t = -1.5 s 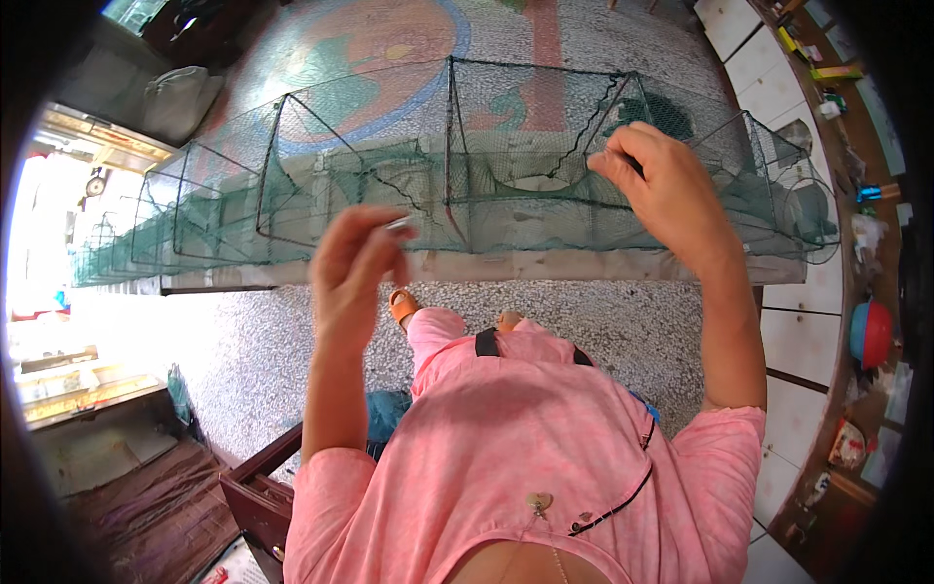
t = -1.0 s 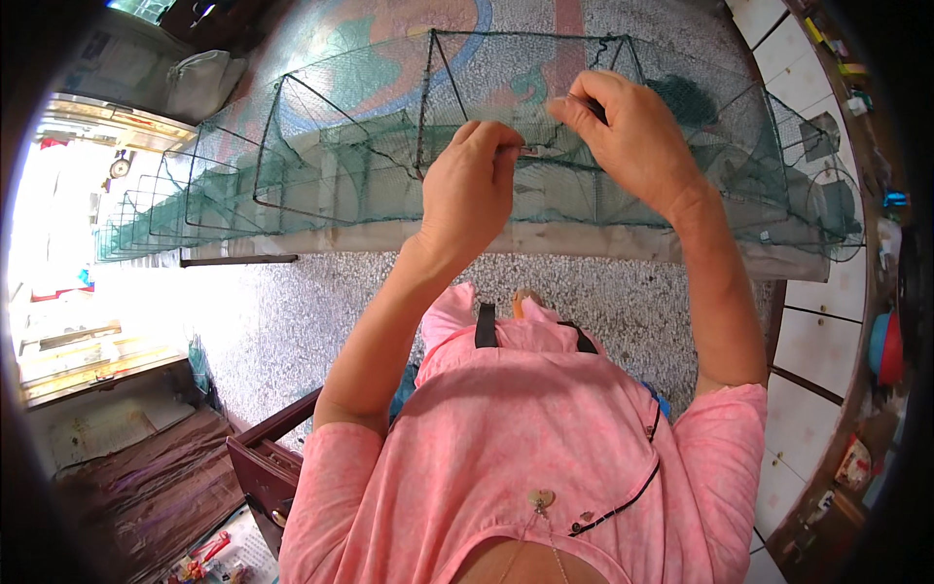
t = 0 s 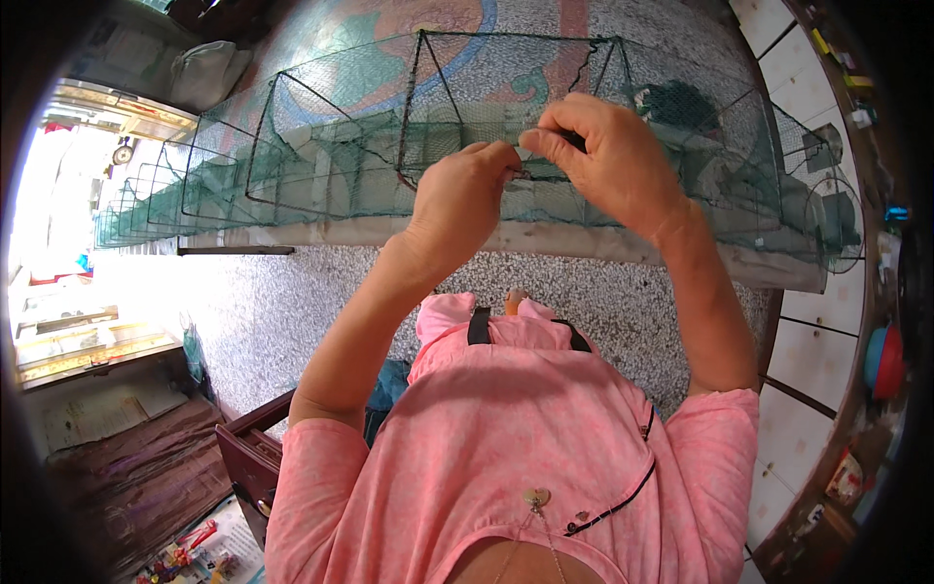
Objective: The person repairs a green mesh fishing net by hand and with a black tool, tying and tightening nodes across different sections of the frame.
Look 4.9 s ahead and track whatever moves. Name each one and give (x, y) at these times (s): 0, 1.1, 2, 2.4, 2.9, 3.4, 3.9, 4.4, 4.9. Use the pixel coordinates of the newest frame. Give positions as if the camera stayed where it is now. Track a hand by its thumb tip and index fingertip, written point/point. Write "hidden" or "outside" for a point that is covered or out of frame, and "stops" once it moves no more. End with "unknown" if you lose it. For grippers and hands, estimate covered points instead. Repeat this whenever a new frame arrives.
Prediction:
dark netting needle wound with twine: (572, 139) (624, 134) (700, 234) (691, 251) (735, 156) (640, 136) (604, 214) (559, 210) (557, 175)
left hand: (503, 171)/(509, 165) (512, 180)/(517, 174) (508, 178)/(514, 171) (510, 181)/(516, 173) (516, 183)/(523, 176) (518, 185)/(520, 175) (513, 171)/(519, 164) (516, 165)/(515, 160) (539, 184)/(527, 173)
right hand: (532, 139)/(552, 135) (688, 12)/outside (766, 164)/(725, 140) (743, 187)/(713, 171) (767, 110)/(725, 86) unknown

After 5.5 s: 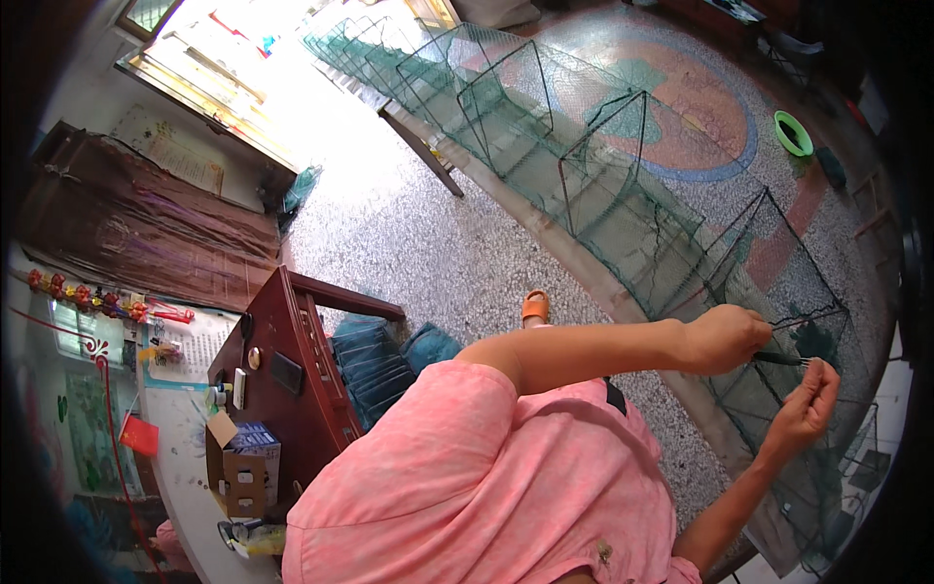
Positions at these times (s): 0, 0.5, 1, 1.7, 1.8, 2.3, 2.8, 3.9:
dark netting needle wound with twine: (775, 358) (799, 368) (826, 373) (836, 364) (837, 362) (843, 355) (772, 326) (729, 341)
left hand: (752, 353)/(751, 347) (740, 337)/(743, 337) (737, 350)/(747, 345) (742, 352)/(752, 346) (749, 367)/(765, 358) (723, 347)/(723, 354) (690, 318)/(696, 324) (690, 331)/(692, 335)
right hand: (816, 371)/(813, 366) (850, 363)/(840, 354) (875, 347)/(867, 340) (743, 295)/(751, 302) (777, 283)/(784, 289) (841, 329)/(836, 319) (766, 332)/(761, 329) (720, 357)/(720, 348)

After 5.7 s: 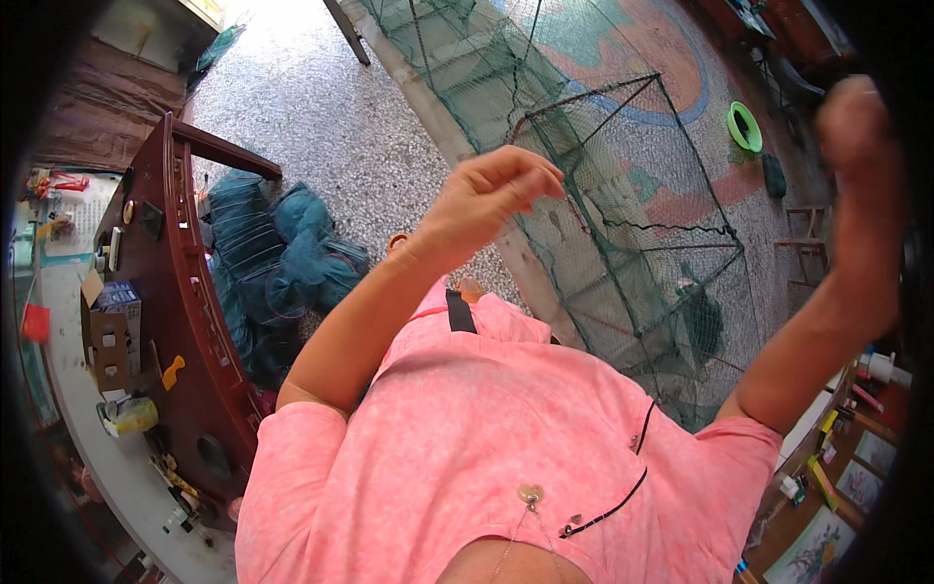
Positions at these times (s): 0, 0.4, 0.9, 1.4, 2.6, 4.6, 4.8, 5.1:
dark netting needle wound with twine: hidden (630, 193) (598, 190) (582, 227) hidden hidden (842, 201) (647, 178)
left hand: (542, 179)/(556, 189) (527, 180)/(535, 193) (530, 184)/(536, 196) (562, 191)/(559, 202) (539, 178)/(551, 184) (571, 189)/(585, 180) (580, 206)/(594, 200) (511, 161)/(526, 172)
right hand: (864, 142)/(854, 139) (611, 194)/(606, 189) (579, 208)/(578, 195) (554, 237)/(574, 220) (860, 102)/(850, 81) unknown

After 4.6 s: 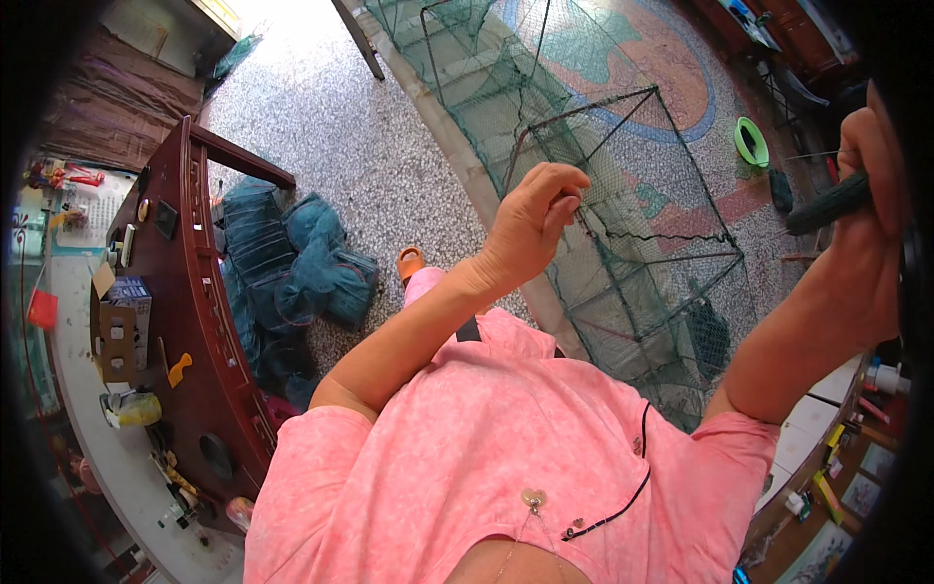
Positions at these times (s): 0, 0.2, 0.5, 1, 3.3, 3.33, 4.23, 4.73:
dark netting needle wound with twine: hidden (822, 185) (642, 183) (621, 184) (620, 172) (619, 173) hidden hidden
left hand: (573, 198)/(586, 190) (581, 215)/(594, 208) (516, 171)/(530, 182) (526, 191)/(532, 199) (512, 177)/(517, 190) (512, 177)/(517, 190) (551, 204)/(553, 186) (503, 154)/(512, 164)

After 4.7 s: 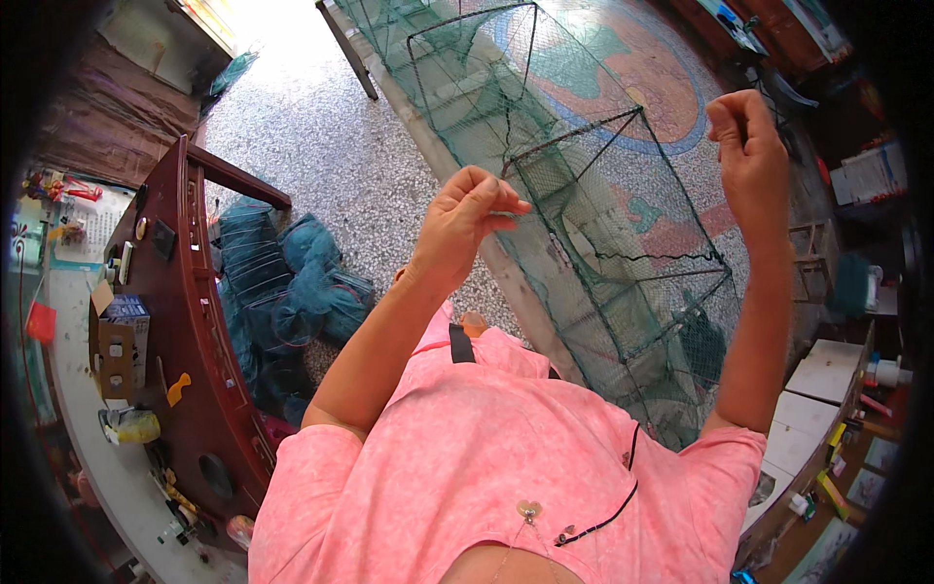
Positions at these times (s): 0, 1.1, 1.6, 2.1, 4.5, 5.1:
dark netting needle wound with twine: hidden (571, 192) (669, 174) (831, 164) (791, 83) (600, 158)
left hand: (491, 182)/(500, 191) (507, 196)/(509, 206) (546, 223)/(539, 199) (493, 170)/(502, 181) (489, 150)/(498, 161) (477, 167)/(483, 179)
right hand: (714, 112)/(712, 106) (525, 213)/(530, 202) (488, 216)/(500, 206) unknown

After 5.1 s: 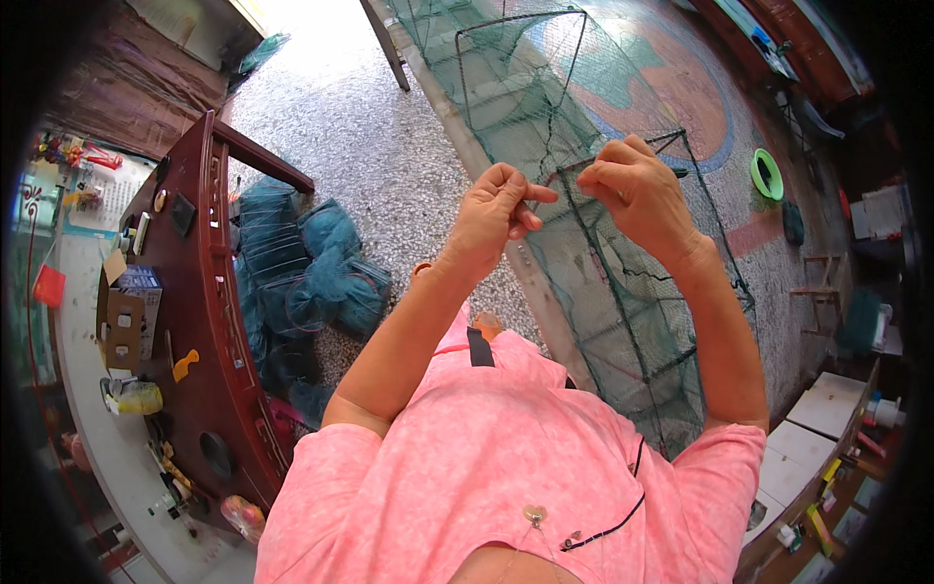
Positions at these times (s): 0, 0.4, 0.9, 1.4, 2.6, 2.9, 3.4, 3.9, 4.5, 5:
dark netting needle wound with twine: (642, 177) (595, 188) (698, 166) (839, 151) (614, 170) (574, 174) (685, 161) (701, 141) (629, 188) (598, 191)
left hand: (518, 171)/(523, 184) (524, 179)/(528, 189) (546, 196)/(548, 182) (556, 183)/(560, 183) (525, 170)/(528, 180) (530, 167)/(535, 175) (575, 206)/(572, 193) (510, 121)/(520, 132) (525, 151)/(531, 161) (551, 172)/(555, 182)
right hand: (595, 186)/(593, 183) (559, 198)/(564, 192) (451, 250)/(451, 241) unknown

